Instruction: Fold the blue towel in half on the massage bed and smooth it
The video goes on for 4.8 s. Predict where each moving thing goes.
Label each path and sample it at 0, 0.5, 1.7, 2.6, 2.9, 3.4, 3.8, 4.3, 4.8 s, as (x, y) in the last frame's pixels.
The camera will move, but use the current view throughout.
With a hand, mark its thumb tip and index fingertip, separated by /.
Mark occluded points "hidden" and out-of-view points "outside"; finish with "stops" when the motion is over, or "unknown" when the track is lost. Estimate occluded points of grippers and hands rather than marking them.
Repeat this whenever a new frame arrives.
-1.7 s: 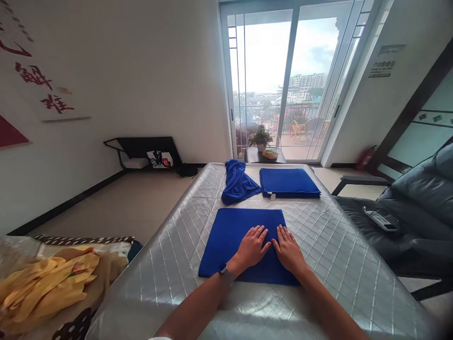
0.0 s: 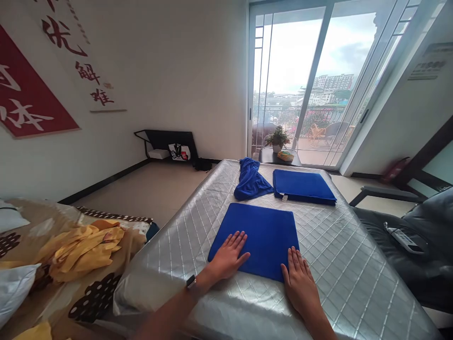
left hand: (249, 255)/(248, 236) (236, 258)/(231, 236) (241, 234)/(235, 221) (285, 225)/(279, 214) (269, 218)/(264, 209) (243, 213)/(235, 204) (271, 215)/(262, 206) (247, 216)/(241, 207) (244, 214)/(237, 205)
right hand: (283, 266)/(288, 250) (283, 257)/(286, 243) (283, 241)/(288, 229) (283, 221)/(287, 212) (283, 220)/(287, 212) (282, 221)/(286, 212) (283, 223)/(287, 215) (283, 223)/(287, 215) (282, 236)/(287, 225)

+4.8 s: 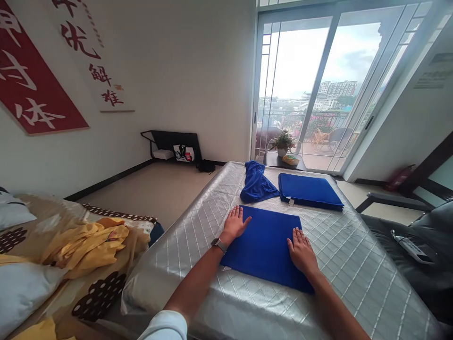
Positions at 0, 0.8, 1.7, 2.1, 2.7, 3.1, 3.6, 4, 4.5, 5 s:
left hand: (252, 217)/(244, 208) (242, 242)/(236, 227) (257, 263)/(255, 242) (240, 261)/(235, 240) (292, 278)/(291, 253) (237, 259)/(230, 239) (239, 258)/(231, 237) (303, 250)/(297, 234) (248, 228)/(240, 217) (245, 228)/(237, 217)
right hand: (289, 240)/(294, 230) (290, 241)/(294, 230) (291, 272)/(295, 255) (291, 273)/(296, 256) (290, 276)/(295, 259) (291, 275)/(295, 258) (289, 241)/(295, 231) (294, 246)/(294, 232) (289, 242)/(295, 231) (288, 225)/(293, 217)

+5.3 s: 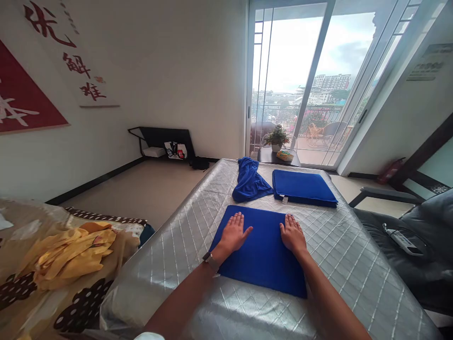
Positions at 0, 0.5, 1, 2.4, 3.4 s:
left hand: (252, 227)/(244, 216) (275, 224)/(269, 213) (241, 215)/(235, 205) (241, 215)/(235, 206) (237, 217)/(232, 207)

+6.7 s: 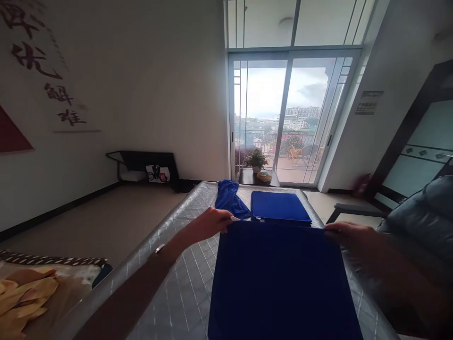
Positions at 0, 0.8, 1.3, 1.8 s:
blue towel: (280, 288) (278, 205) stops
left hand: (234, 219)/(235, 225) (259, 216)/(261, 216) (259, 219)/(259, 219) (240, 214)/(239, 211)
right hand: (327, 229)/(323, 228) (305, 217)/(302, 216) (306, 221)/(305, 221) (287, 220)/(285, 214)

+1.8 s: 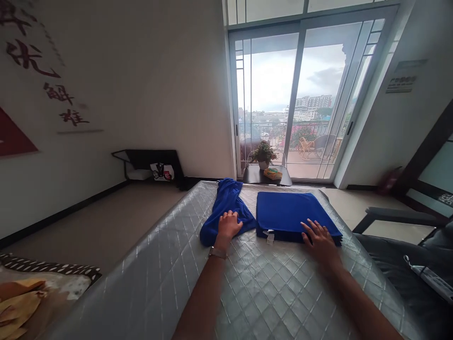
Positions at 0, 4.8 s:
blue towel: (226, 213) (210, 337)
left hand: (243, 223)/(241, 219) (53, 339)/(77, 329)
right hand: (306, 234)/(303, 224) outside

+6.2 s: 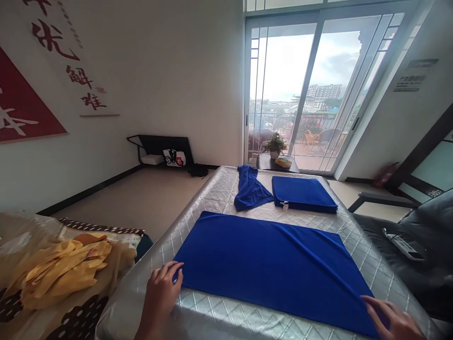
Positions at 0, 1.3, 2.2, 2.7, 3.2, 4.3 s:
right hand: (365, 300)/(358, 299) (326, 240)/(329, 231) (258, 230)/(262, 221) (328, 241)/(334, 233) stops

